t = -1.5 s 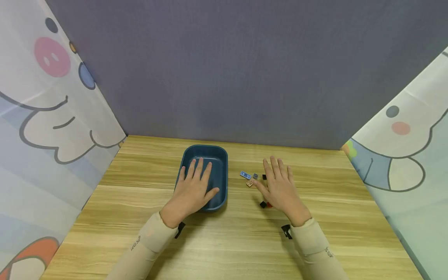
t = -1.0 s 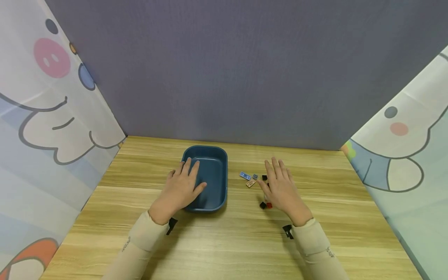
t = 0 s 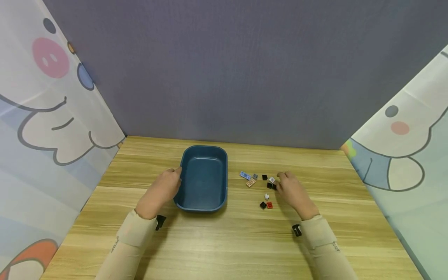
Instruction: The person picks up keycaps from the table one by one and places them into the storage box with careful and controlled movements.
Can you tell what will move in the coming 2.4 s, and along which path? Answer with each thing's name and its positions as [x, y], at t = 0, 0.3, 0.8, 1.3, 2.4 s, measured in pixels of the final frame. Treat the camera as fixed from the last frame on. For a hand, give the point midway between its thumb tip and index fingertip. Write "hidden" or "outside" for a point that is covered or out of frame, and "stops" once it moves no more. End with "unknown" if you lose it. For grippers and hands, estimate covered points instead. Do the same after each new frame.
black keycap: [274, 187] [274, 187] [275, 187] [275, 187] [249, 164]
right hand: [280, 183] [280, 189] [280, 192] [279, 191] [252, 168]

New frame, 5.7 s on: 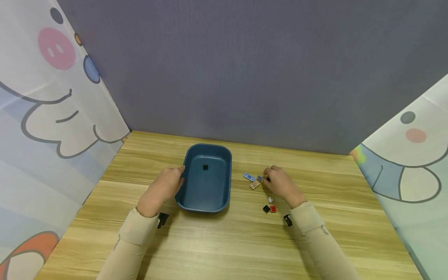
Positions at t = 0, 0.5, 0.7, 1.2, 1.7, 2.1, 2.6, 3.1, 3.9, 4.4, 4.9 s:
gray keycap: [260, 178] [259, 178] [259, 178] [260, 177] [253, 169] [239, 162] [228, 161] [225, 167] [214, 165] stops
right hand: [265, 180] [262, 182] [262, 182] [262, 181] [256, 172] [242, 165] [229, 164] [227, 162] [245, 168] [255, 176] [254, 179]

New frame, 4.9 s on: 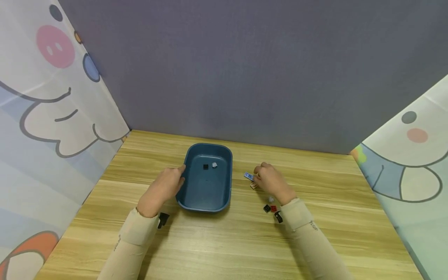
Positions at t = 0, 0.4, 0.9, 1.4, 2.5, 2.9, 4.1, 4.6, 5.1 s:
long blue keycap: [250, 177] [250, 177] [249, 177] [249, 177] [249, 174] [235, 164] [218, 174] stops
left hand: [180, 174] [180, 174] [181, 174] [181, 175] [178, 183] stops
right hand: [255, 179] [253, 181] [253, 183] [252, 183] [251, 178] [238, 168] [238, 170] [256, 178] [257, 187]

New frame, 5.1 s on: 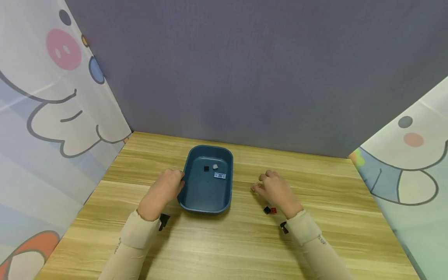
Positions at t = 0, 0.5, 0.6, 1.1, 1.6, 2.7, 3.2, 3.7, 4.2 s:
long orange keycap: [255, 187] [256, 187] [256, 187] [256, 186] [253, 181] [209, 175] [217, 186] stops
right hand: [258, 189] [260, 197] [259, 196] [258, 194] [253, 187] [209, 179] [209, 181] [226, 179] [259, 182]

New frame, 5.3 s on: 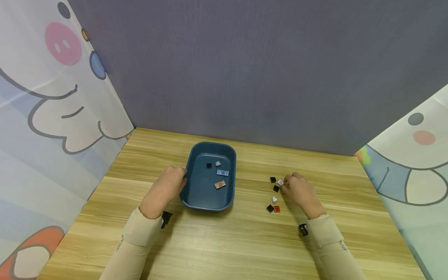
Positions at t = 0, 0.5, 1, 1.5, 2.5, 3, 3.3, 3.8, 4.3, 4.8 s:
white keycap: [281, 183] [281, 182] [274, 176] [251, 166] [214, 177] stops
right hand: [285, 189] [285, 189] [277, 182] [254, 171] [223, 175] [257, 183] [268, 184] [277, 182] stops

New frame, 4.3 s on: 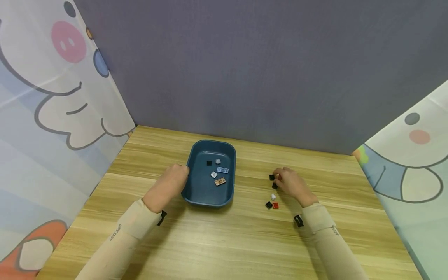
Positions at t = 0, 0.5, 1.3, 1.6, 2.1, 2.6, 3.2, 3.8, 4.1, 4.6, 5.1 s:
black keycap: [272, 177] [271, 178] [271, 178] [271, 177] [263, 171] [238, 157] [226, 165] stops
right hand: [276, 180] [275, 180] [274, 182] [274, 181] [266, 176] [240, 161] [230, 152] [254, 165] [270, 178] [281, 188] [281, 191]

